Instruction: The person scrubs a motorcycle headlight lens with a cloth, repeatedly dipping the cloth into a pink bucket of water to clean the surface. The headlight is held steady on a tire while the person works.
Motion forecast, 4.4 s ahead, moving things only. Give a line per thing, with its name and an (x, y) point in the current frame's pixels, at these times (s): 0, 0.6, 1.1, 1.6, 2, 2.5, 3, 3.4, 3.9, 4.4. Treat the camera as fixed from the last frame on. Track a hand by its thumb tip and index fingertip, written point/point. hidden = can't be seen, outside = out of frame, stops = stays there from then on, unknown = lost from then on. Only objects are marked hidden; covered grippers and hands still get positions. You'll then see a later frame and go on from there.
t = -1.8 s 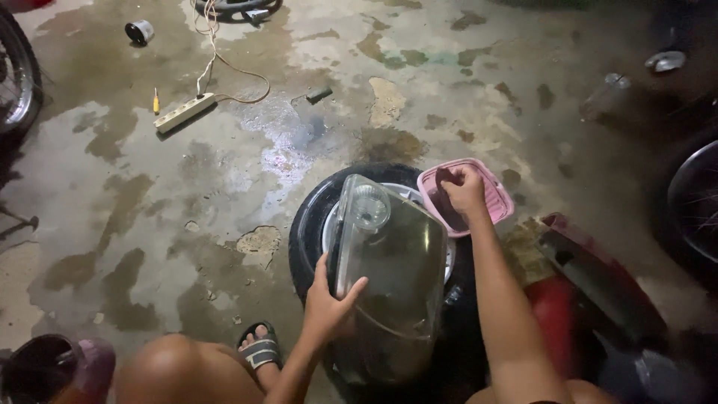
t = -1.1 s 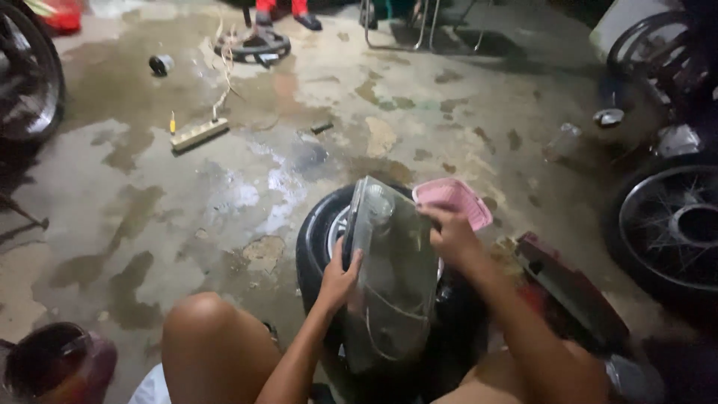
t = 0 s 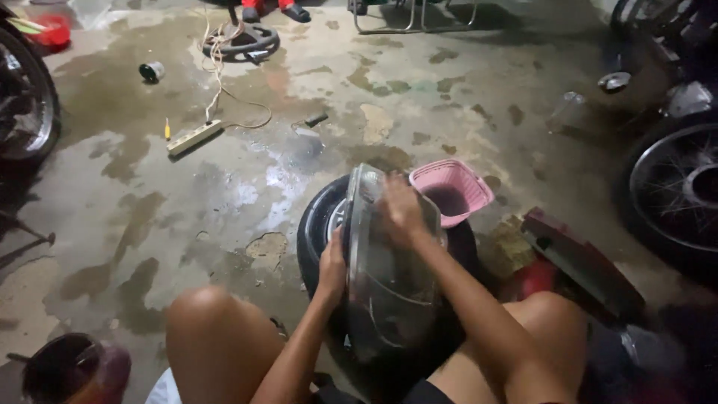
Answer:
small dark scrubbing cloth: (360, 212) (376, 182) (373, 172) (368, 177) (364, 181) (359, 187) (358, 190) (367, 187) (360, 196) hidden
left hand: (332, 230)/(346, 226) (344, 233)/(346, 239) (353, 236)/(345, 238) (348, 233)/(339, 235) (345, 234)/(337, 237) (348, 233)/(341, 235) stops
right hand: (384, 201)/(381, 178) (366, 204)/(373, 175) (359, 199)/(365, 168) (347, 204)/(357, 167) (355, 200)/(359, 170) (352, 224)/(350, 189) (349, 228)/(349, 191) (360, 218)/(360, 187) (353, 239)/(350, 200) (365, 205)/(378, 174)

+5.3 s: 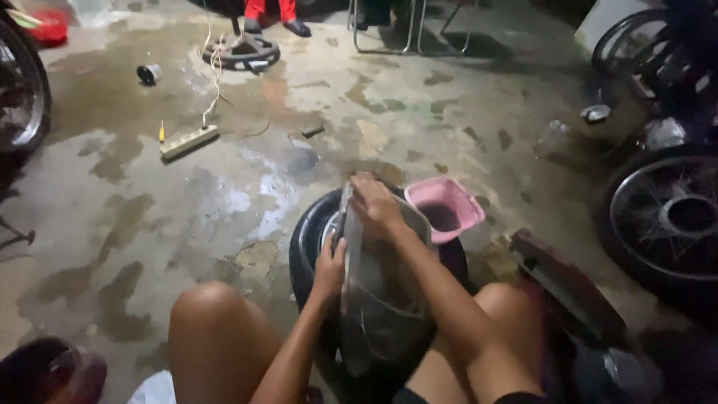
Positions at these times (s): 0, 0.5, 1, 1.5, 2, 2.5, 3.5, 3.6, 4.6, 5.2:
small dark scrubbing cloth: hidden hidden (356, 194) hidden hidden hidden hidden (412, 198) (397, 216) (416, 202)
left hand: (343, 236)/(334, 231) (344, 233)/(335, 229) (341, 233)/(332, 229) (338, 233)/(333, 230) (334, 241)/(338, 234) (334, 229)/(340, 228) (337, 234)/(346, 233) (336, 232)/(341, 230) (327, 225)/(335, 224) (344, 231)/(340, 227)
right hand: (349, 199)/(353, 177) (350, 197)/(355, 172) (347, 222)/(348, 191) (348, 230)/(354, 196) (377, 214)/(376, 194) (347, 249)/(356, 209) (379, 234)/(384, 203) (400, 212)/(412, 196) (378, 238)/(390, 215) (397, 219)/(413, 202)

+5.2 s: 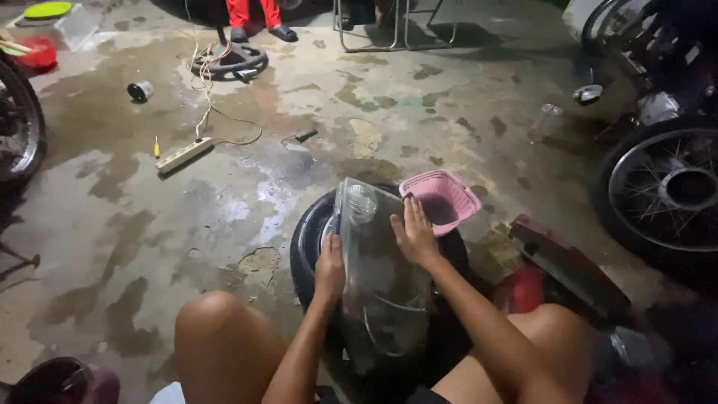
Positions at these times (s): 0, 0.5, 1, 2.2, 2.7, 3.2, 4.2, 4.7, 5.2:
small dark scrubbing cloth: (408, 199) (396, 221) (406, 207) (396, 218) (379, 230) (399, 211) (364, 232) (406, 199) (341, 230)
left hand: (337, 233)/(335, 230) (353, 241)/(327, 234) (354, 239)/(328, 233) (355, 238)/(329, 231) (355, 240)/(328, 233) (355, 239)/(329, 231) (336, 233)/(330, 232) (334, 233)/(330, 230) (330, 231)/(332, 227)
right hand: (391, 217)/(406, 199) (363, 248)/(392, 219) (377, 226)/(404, 208) (367, 238)/(394, 216) (350, 266)/(373, 230) (366, 233)/(395, 208) (339, 278)/(355, 233) (377, 219)/(403, 199) (332, 276)/(334, 238)

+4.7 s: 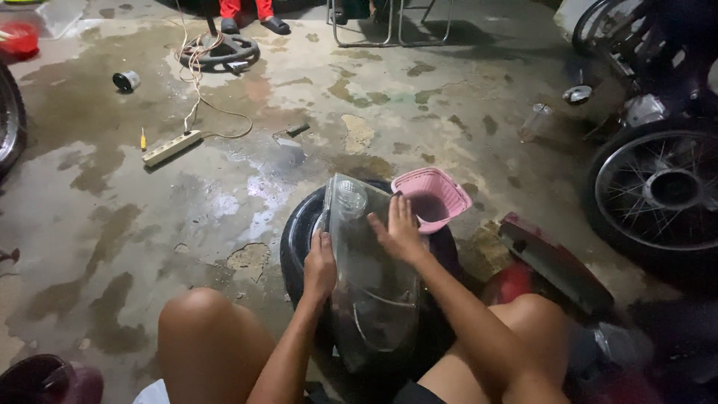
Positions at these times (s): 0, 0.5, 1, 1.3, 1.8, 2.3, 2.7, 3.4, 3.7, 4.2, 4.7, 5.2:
small dark scrubbing cloth: (397, 198) (331, 228) hidden hidden hidden hidden (331, 179) (346, 179) (336, 194) (348, 203) (331, 238) (352, 225)
left hand: (323, 231)/(320, 228) (319, 230)/(322, 225) (313, 233)/(320, 227) (316, 231)/(322, 227) (318, 231)/(323, 223) (321, 231)/(321, 223) (325, 230)/(320, 223) (326, 232)/(321, 225) (320, 230)/(323, 223) (313, 228)/(325, 221) (306, 233)/(323, 225) (294, 228)/(322, 223)
right hand: (368, 217)/(394, 197) (321, 275)/(324, 236) (319, 256)/(326, 210) (362, 207)/(359, 186) (343, 214)/(344, 182) (333, 202)/(344, 176) (319, 210)/(326, 180) (328, 204)/(337, 178) (327, 221)/(331, 191) (336, 242)/(342, 205) (327, 287)/(324, 242) (341, 263)/(344, 225)

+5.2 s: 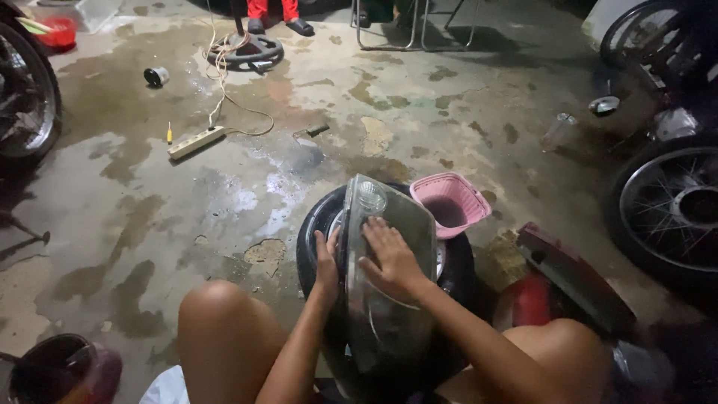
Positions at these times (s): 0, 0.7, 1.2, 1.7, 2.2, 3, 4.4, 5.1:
small dark scrubbing cloth: (371, 224) (382, 240) (383, 239) (360, 257) (358, 264) (360, 263) (354, 256) (359, 249)
left hand: (315, 225)/(341, 222) (324, 238)/(345, 225) (322, 240)/(347, 231) (320, 238)/(341, 230) (327, 237)/(344, 231) stops
right hand: (359, 262)/(363, 224) (370, 277)/(377, 241) (359, 280)/(377, 239) (340, 308)/(350, 260) (336, 315)/(340, 269) (339, 316)/(350, 268) (342, 302)/(346, 261) (340, 298)/(346, 253)

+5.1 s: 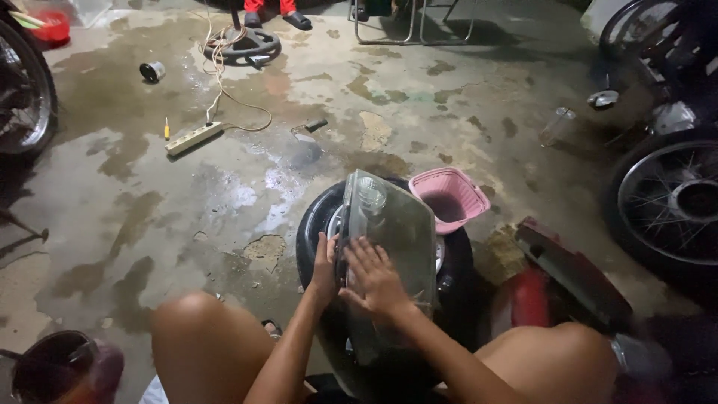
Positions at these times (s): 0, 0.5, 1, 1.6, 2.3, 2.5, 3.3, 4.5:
small dark scrubbing cloth: (356, 246) (360, 239) (385, 229) (367, 264) (388, 251) (409, 231) (419, 228) (405, 249)
left hand: (322, 229)/(347, 229) (320, 226)/(346, 226) (331, 224)/(351, 224) (343, 228)/(337, 229) (354, 245)/(339, 234) (355, 247)/(341, 236) (354, 235)/(335, 233) (353, 240)/(337, 232)
right hand: (336, 295)/(343, 250) (344, 279)/(350, 242) (366, 265)/(377, 230) (350, 313)/(352, 271) (362, 288)/(379, 252) (382, 259)/(401, 232) (384, 251)/(417, 228) (365, 283)/(402, 248)

